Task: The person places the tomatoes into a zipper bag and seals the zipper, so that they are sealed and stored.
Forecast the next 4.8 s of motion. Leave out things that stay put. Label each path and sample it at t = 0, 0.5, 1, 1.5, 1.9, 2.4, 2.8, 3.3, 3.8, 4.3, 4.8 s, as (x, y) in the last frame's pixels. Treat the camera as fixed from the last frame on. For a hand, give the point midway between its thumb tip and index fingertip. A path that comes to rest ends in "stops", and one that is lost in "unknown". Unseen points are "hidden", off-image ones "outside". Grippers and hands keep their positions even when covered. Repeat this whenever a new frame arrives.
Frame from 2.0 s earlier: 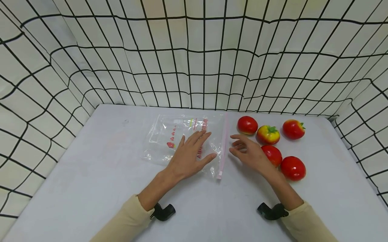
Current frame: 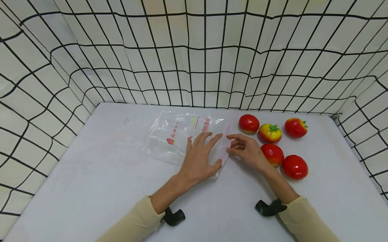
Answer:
clear zipper bag: (189, 140) (190, 135) (192, 133) stops
left hand: (213, 147) (208, 142) (203, 145) (202, 143) (201, 140) stops
right hand: (220, 144) (221, 143) (221, 142) (221, 141) (221, 142) (220, 143) (220, 143) (220, 143) (226, 140) (239, 138) (248, 138)

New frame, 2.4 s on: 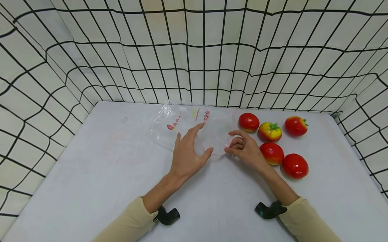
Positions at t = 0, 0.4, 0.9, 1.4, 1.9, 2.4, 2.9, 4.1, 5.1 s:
right hand: (220, 142) (219, 142) (219, 142) (225, 139) (239, 137) (248, 137) (253, 137) (261, 146) (255, 156)

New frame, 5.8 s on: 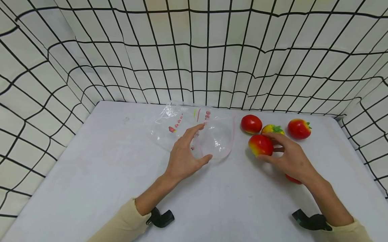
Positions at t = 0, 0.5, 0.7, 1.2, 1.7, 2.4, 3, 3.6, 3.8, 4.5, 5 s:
red tomato with yellow patch: (261, 145) (252, 142) (251, 140) (246, 136) (240, 135) (234, 134) (227, 132) (218, 136) (210, 133) stops
right hand: (253, 146) (246, 143) (246, 142) (241, 139) (235, 137) (229, 136) (224, 135) (220, 136) (220, 138) (233, 135) (248, 130)

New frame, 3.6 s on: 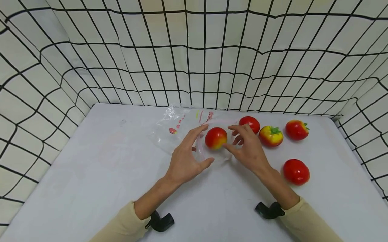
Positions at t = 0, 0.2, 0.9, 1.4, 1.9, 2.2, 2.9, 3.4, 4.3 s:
red tomato with yellow patch: (216, 138) (208, 136) stops
yellow-topped tomato with green stem: (270, 136) (270, 136) (270, 136) (270, 136) (270, 136) (270, 136) (270, 136) (269, 137) (262, 141)
right hand: (218, 138) (218, 140) (231, 137) (246, 132) (254, 128) (258, 128) (262, 129) (259, 137) (255, 141)

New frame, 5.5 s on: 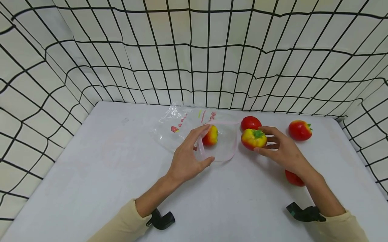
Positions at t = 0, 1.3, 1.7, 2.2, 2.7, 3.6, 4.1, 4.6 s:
yellow-topped tomato with green stem: (254, 139) (242, 140) (236, 141) (233, 140) (227, 139) (220, 138) stops
right hand: (249, 139) (239, 141) (233, 142) (230, 141) (224, 141) (220, 141) (227, 143) (240, 139)

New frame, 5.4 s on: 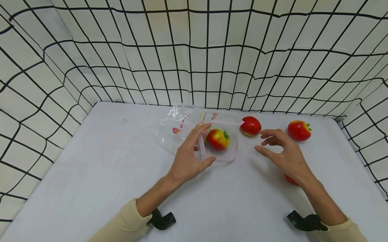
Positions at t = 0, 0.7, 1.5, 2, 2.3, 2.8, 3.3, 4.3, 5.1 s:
plain red tomato: (293, 178) (293, 178) (293, 178) (293, 178) (293, 178) (293, 178) (296, 172) (293, 164) (285, 155)
right hand: (249, 141) (261, 144) (269, 147) (275, 150) (277, 152) (278, 156) (278, 162) (278, 161) (274, 155)

